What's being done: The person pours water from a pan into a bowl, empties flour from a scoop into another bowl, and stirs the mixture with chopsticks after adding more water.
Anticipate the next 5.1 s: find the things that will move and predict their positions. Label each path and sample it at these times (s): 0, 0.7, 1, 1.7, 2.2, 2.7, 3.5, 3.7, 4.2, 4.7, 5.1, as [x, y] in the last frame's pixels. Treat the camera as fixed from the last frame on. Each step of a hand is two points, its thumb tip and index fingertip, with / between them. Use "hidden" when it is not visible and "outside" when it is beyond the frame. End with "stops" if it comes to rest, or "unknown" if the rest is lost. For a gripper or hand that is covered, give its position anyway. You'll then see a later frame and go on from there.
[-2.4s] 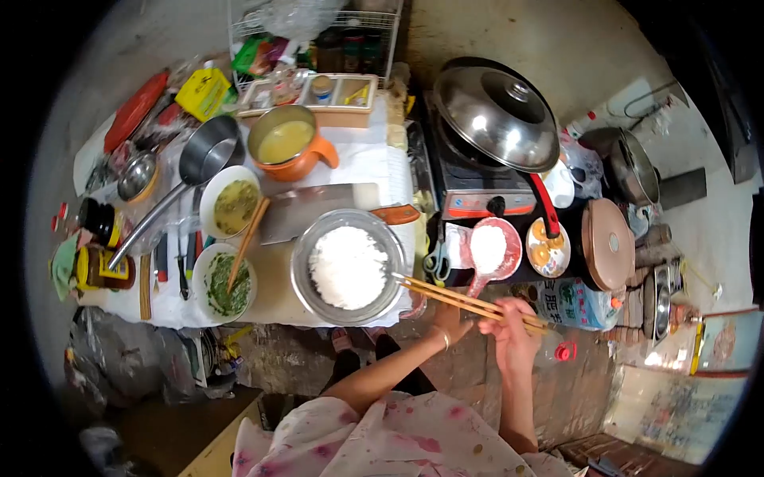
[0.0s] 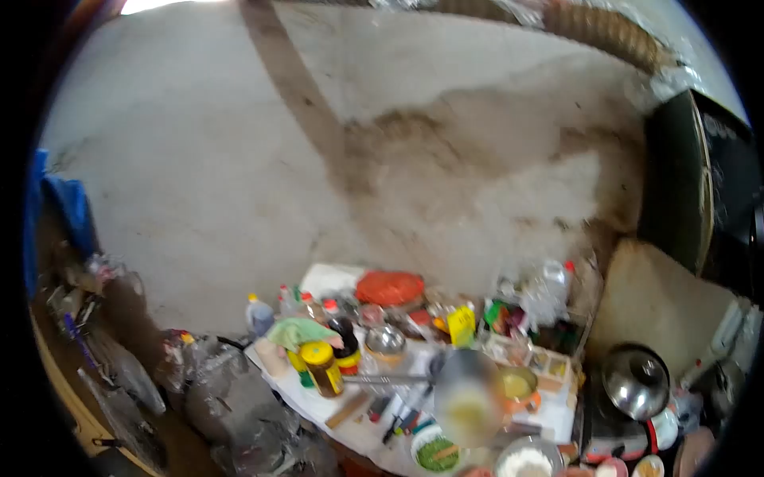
pair of wooden chopsticks: hidden [560, 465] [563, 465] [553, 472] [556, 470] [565, 457] [557, 467] [564, 475] [567, 462] outside outside
right hand: outside/[559, 476] [564, 464]/[559, 467] [564, 461]/[561, 463] [562, 465]/[558, 465] [564, 464]/[561, 466] [569, 456]/[565, 457] [568, 462]/[565, 463] [570, 464]/[566, 466] [571, 460]/[568, 462] outside outside

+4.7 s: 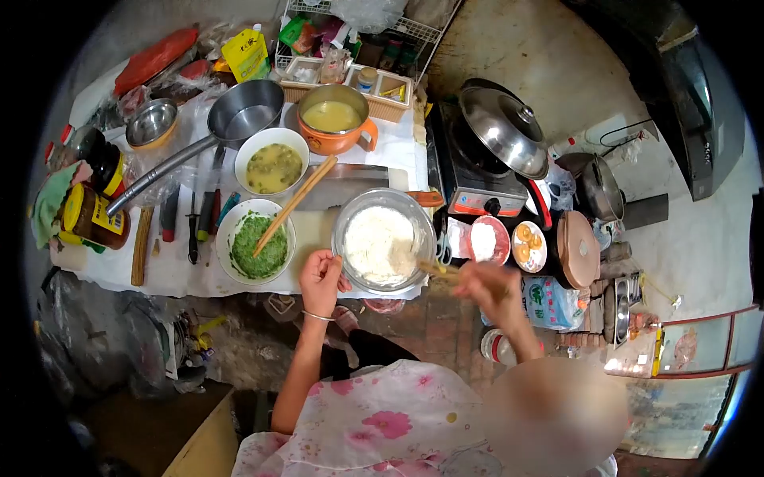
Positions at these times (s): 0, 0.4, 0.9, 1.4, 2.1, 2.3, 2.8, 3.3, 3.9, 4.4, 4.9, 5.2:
pair of wooden chopsticks: [451, 275] [447, 292] [455, 278] [419, 292] [416, 293] [464, 262] [435, 254] [426, 271] [435, 275] [448, 254] [445, 256] [454, 259]
long-handled steel pan: [239, 118] [239, 118] [239, 118] [239, 118] [239, 118] [239, 118] [239, 118] [239, 118] [226, 104] [261, 71] [367, 127] [372, 156]
left hand: [338, 257]/[336, 257] [337, 258]/[336, 258] [338, 259]/[337, 260] [336, 259]/[335, 260] [332, 260]/[332, 260] [335, 263]/[335, 263] [337, 283]/[341, 271] [163, 176]/[156, 160] [150, 168]/[140, 164] [127, 151]/[119, 128] [212, 156]/[215, 116] [227, 164]/[233, 127]
right hand: [463, 281]/[458, 273] [452, 305]/[452, 295] [460, 293]/[461, 283] [418, 307]/[417, 291] [430, 311]/[425, 297] [465, 268]/[461, 260] [442, 260]/[440, 256] [442, 265]/[435, 265] [449, 268]/[440, 268] [457, 252]/[448, 254] [456, 253]/[447, 253] [462, 255]/[452, 258]

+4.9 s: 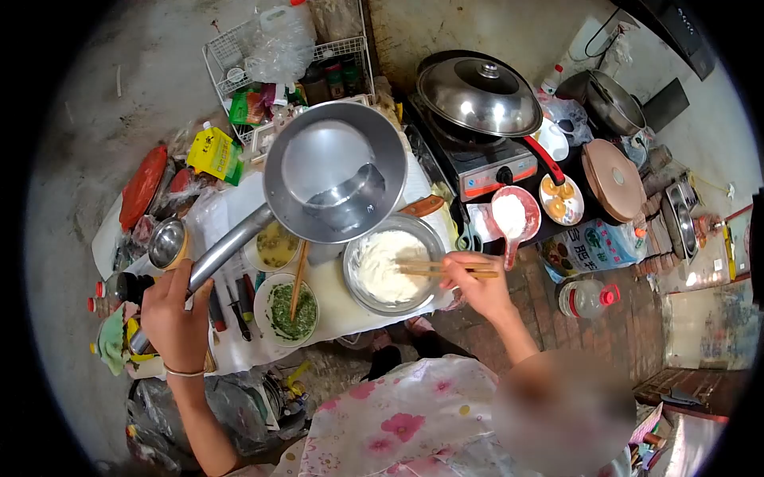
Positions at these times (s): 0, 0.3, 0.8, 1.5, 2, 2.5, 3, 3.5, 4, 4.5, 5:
pair of wooden chopsticks: [444, 268] [455, 266] [446, 267] [434, 268] [435, 273] [448, 261] [441, 236] [413, 251] [427, 268] [449, 249] [434, 240]
long-handled steel pan: [325, 179] [343, 201] [351, 208] [350, 204] [269, 167] [213, 192] [218, 210] [219, 211] [229, 210] stops
left hand: [203, 286]/[186, 263] [216, 285]/[203, 262] [216, 282]/[204, 262] [213, 285]/[200, 263] [184, 289]/[172, 273] [166, 298]/[161, 295] [179, 302]/[172, 302] [182, 292]/[176, 294] [193, 291]/[183, 280] [188, 297]/[183, 287] [281, 327]/[288, 329]
right hand: [453, 262]/[448, 263] [461, 261]/[455, 265] [457, 260]/[450, 264] [445, 252]/[439, 256] [438, 257]/[434, 261] [440, 246]/[437, 250] [441, 236]/[438, 242] [425, 243]/[423, 247] [429, 255]/[428, 256] [438, 238]/[436, 244] [437, 235]/[435, 241]

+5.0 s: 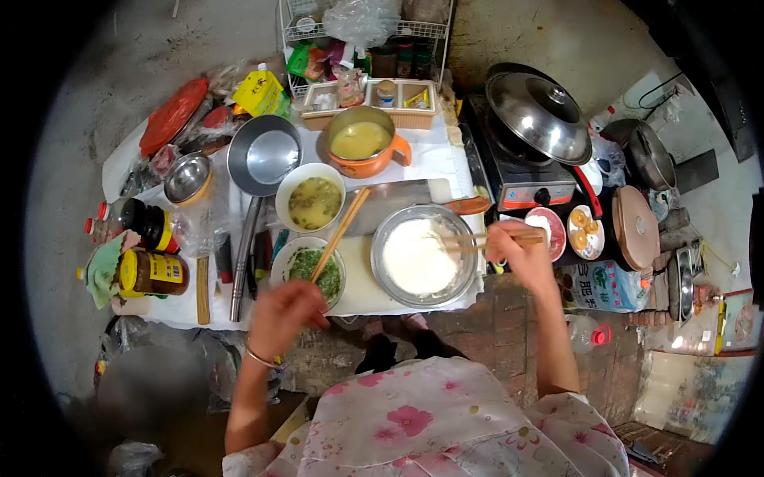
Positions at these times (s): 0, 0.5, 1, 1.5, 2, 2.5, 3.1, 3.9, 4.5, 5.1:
pair of wooden chopsticks: [487, 241] [467, 245] [496, 226] [513, 241] [460, 326] [457, 321] [471, 308] [478, 290] [469, 279] [472, 286]
small metal spoon with pale handle: hidden hidden hidden hidden hidden hidden hidden [307, 100] [301, 102] [284, 100]
left hand: [311, 294]/[316, 298] [396, 295]/[392, 296] [389, 294]/[386, 296] [386, 293]/[384, 295] [394, 305]/[390, 308] [397, 307]/[391, 312] [403, 325]/[401, 322] [305, 102]/[299, 114] [294, 103]/[296, 111] [257, 117]/[265, 119]
right hand: [492, 237]/[486, 242] [476, 237]/[472, 243] [510, 221]/[501, 225] [520, 230]/[512, 236] [478, 330]/[476, 326] [473, 327]/[472, 321] [476, 316]/[474, 307] [484, 291]/[479, 285] [477, 281]/[471, 277] [479, 281]/[472, 276]

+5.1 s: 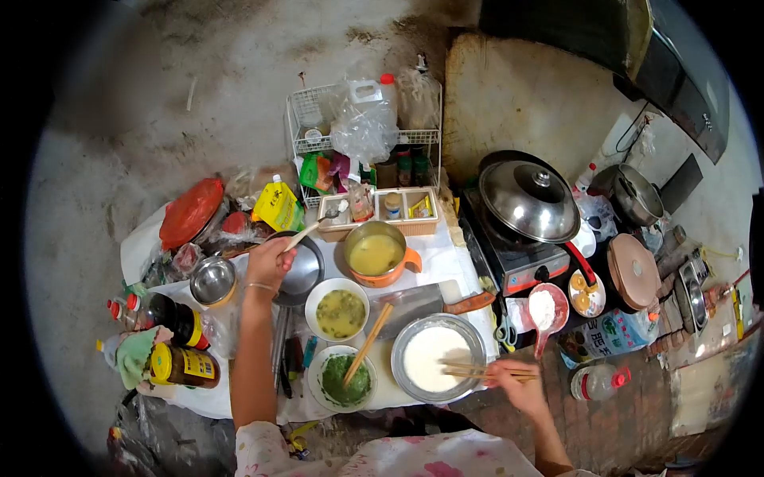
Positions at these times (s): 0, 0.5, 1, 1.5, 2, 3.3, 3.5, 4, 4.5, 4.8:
pair of wooden chopsticks: [487, 372] [503, 380] [506, 401] [503, 396] [496, 385] [479, 351] [471, 361] [474, 369] [490, 358] [482, 365]
small metal spoon with pale handle: [310, 228] [360, 349] [390, 382] [398, 381] [382, 370] [331, 229] [331, 229] [331, 229] hidden hidden
left hand: [285, 239]/[291, 240] [314, 359]/[322, 357] [349, 389]/[356, 388] [356, 387]/[361, 385] [338, 379]/[344, 377] [315, 227]/[320, 237] [353, 355]/[356, 370] [406, 388]/[406, 390] [400, 382]/[399, 381] [401, 381]/[400, 381]
right hand: [493, 367]/[487, 364] [520, 385]/[515, 379] [524, 415]/[523, 406] [521, 412]/[519, 403] [511, 386]/[507, 384] [486, 356]/[486, 352] [479, 359]/[477, 355] [478, 361]/[477, 356] [485, 356]/[484, 353] [475, 358]/[473, 351]

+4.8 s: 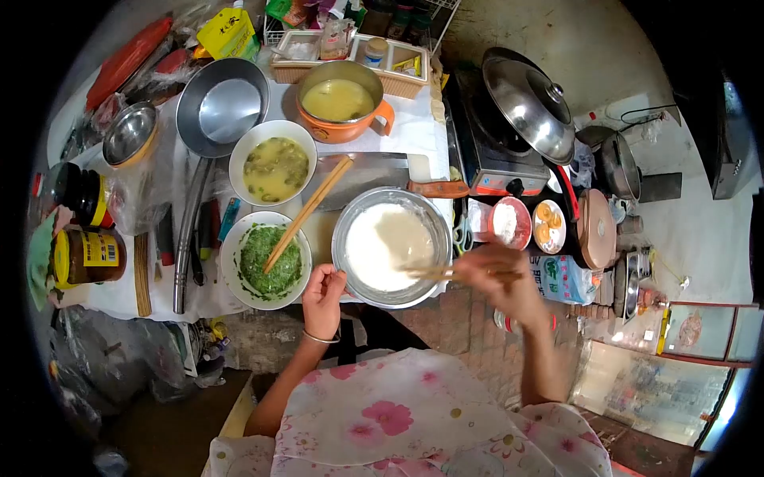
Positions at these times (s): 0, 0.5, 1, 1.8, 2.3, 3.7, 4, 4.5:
pair of wooden chopsticks: [461, 273] [463, 256] [443, 248] [431, 242] [475, 190] [481, 210] [477, 169] [488, 253]
right hand: [454, 262]/[452, 251] [457, 256]/[457, 250] [448, 268]/[450, 261] [452, 253]/[447, 247] [490, 177]/[484, 184] [483, 178]/[480, 195] [485, 144]/[481, 158] [504, 228]/[495, 241]

